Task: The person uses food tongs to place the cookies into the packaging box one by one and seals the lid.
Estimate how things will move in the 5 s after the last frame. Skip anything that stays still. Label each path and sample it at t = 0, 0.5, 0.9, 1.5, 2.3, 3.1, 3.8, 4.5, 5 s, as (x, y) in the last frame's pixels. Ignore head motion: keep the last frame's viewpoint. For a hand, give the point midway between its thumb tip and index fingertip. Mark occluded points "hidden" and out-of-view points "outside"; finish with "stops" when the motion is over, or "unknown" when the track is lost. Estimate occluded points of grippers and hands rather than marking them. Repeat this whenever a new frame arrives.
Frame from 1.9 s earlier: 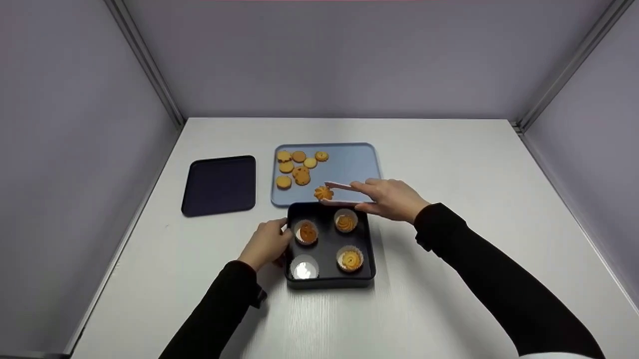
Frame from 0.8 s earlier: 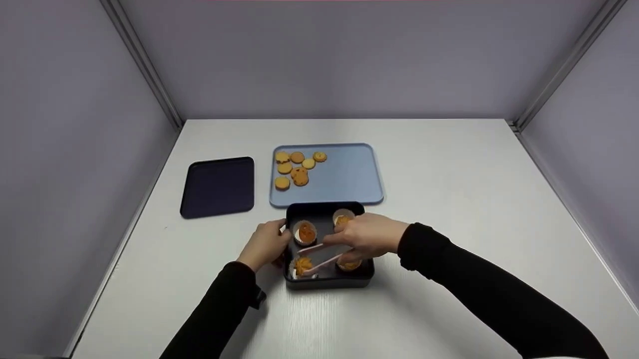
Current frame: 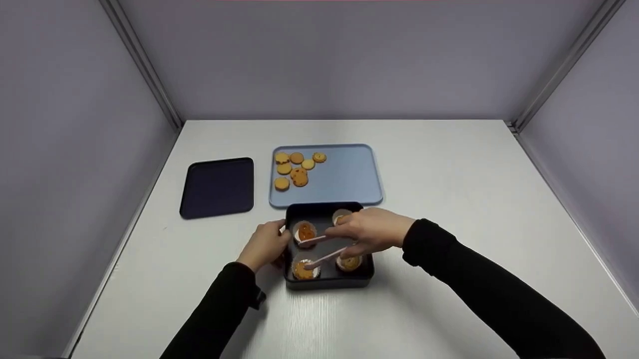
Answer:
pink food tongs: (329, 247) (342, 221) (351, 201) (363, 182) (386, 173) (412, 179) (409, 191) stops
right hand: (333, 249) (347, 221) (353, 203) (366, 186) (389, 176) (417, 182) (422, 196) (425, 198) (423, 190)

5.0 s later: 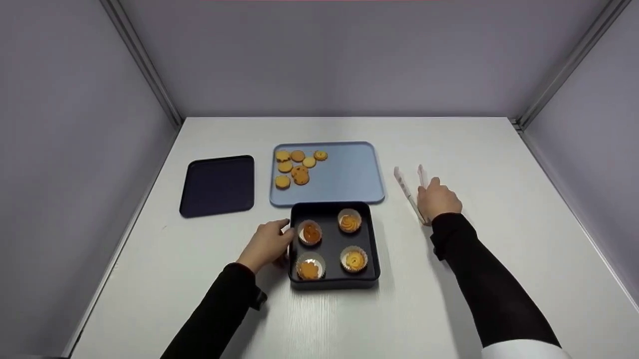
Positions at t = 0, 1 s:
left hand: (291, 223) (230, 212)
right hand: (425, 189) (401, 168)

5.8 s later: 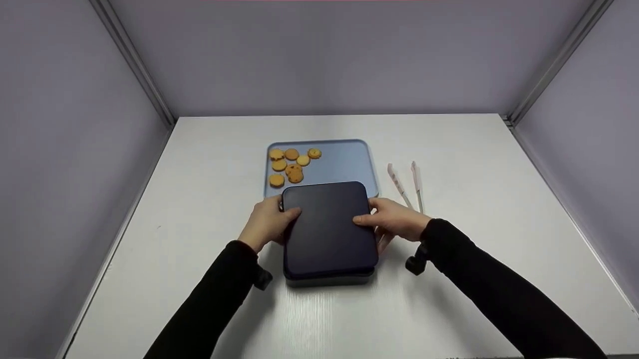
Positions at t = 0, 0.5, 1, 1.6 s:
right hand: (353, 221) (355, 228) (358, 232) (360, 233)

